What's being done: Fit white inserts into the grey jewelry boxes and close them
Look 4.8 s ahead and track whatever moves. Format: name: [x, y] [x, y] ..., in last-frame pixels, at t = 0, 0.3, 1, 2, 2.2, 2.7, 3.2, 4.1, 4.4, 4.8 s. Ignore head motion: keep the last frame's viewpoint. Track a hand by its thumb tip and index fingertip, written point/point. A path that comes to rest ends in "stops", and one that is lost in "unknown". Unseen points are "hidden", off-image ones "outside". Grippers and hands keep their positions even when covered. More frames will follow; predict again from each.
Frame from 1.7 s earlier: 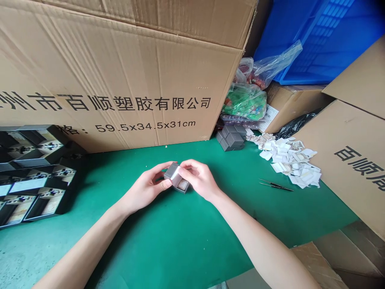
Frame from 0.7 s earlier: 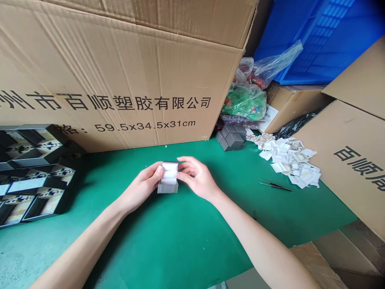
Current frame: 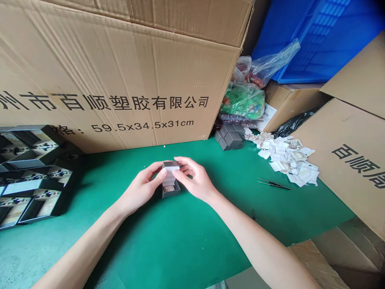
left hand: [169, 171]/[174, 163] [170, 171]/[175, 162] [168, 172]/[171, 166] [172, 174]/[173, 169] [171, 173]/[173, 170] [168, 171]/[168, 159] [168, 181]/[171, 163] stops
right hand: [174, 172]/[173, 160] [175, 171]/[173, 163] [175, 170]/[173, 167] [173, 173]/[176, 171] [173, 173]/[176, 172] [170, 179]/[169, 165] [169, 182]/[168, 165] [173, 181]/[169, 164] stops

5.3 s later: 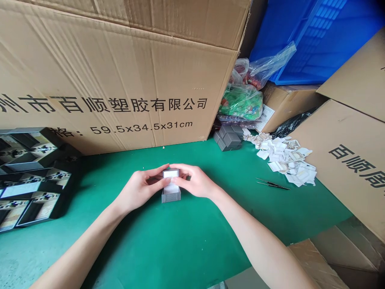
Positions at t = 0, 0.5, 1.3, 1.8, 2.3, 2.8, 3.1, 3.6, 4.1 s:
right hand: [172, 180]/[168, 166] [172, 178]/[171, 168] [174, 176]/[171, 170] [174, 174]/[170, 166] stops

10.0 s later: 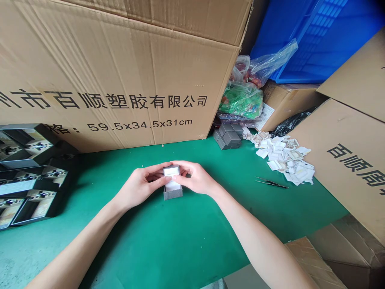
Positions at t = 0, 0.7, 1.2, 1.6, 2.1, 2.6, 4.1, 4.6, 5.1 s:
grey hinged jewelry box: [173, 183] [172, 183] [171, 182] [170, 181] [170, 182] [171, 183] [168, 168] [166, 169] [166, 173]
left hand: [171, 179]/[172, 163] [170, 179]/[172, 166] [171, 178]/[172, 163] [170, 176]/[172, 163] [169, 173]/[172, 163] [169, 171]/[171, 167] [161, 163]/[160, 160] [163, 165]/[159, 163] [162, 166]/[160, 168]
right hand: [173, 178]/[169, 163] [172, 179]/[169, 165] [171, 178]/[169, 164] [171, 177]/[169, 163] [171, 178]/[169, 164] [171, 179]/[169, 164] [174, 169]/[172, 158] [170, 183]/[171, 159] [170, 187]/[168, 162]

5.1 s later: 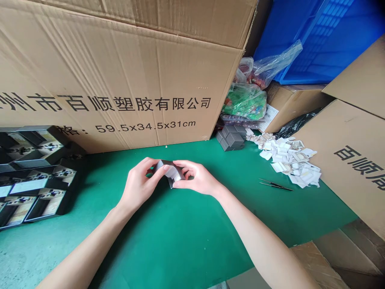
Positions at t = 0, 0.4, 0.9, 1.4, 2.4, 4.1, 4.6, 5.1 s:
grey hinged jewelry box: [170, 173] [170, 175] [171, 169] [175, 172] [177, 174] [161, 163] stops
left hand: [167, 167]/[164, 169] [166, 166]/[163, 171] [168, 167]/[163, 165] [169, 172]/[172, 161] [172, 174]/[175, 163] [153, 157]/[158, 150] stops
right hand: [174, 187]/[172, 163] [173, 188]/[171, 167] [179, 173]/[176, 162] stops

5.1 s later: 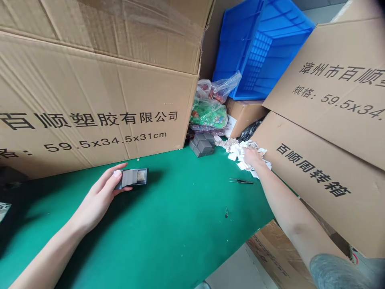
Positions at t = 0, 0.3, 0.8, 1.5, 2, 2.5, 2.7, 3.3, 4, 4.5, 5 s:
grey hinged jewelry box: [131, 177] [130, 177] [128, 177] [124, 179] [128, 178] [130, 177] [133, 178] [140, 177] [142, 182] stops
white square insert: hidden hidden [166, 166] [154, 174] [158, 171] [153, 172] [152, 169] [145, 173] [148, 175] stops
left hand: [120, 172]/[129, 165] [120, 171]/[128, 165] [117, 171]/[127, 165] [110, 171]/[127, 168] [115, 171]/[128, 167] [120, 173]/[128, 169] [126, 177]/[127, 165] [146, 187]/[139, 166] [145, 191]/[142, 171] [146, 191]/[143, 171] [148, 190]/[143, 171]
right hand: [245, 155]/[242, 150] [247, 148]/[245, 148] [169, 166]/[171, 162] [155, 173]/[158, 171] [156, 175]/[157, 164] [157, 169]/[157, 169] [156, 170]/[157, 170] [151, 175]/[149, 177] [153, 174]/[153, 176] stops

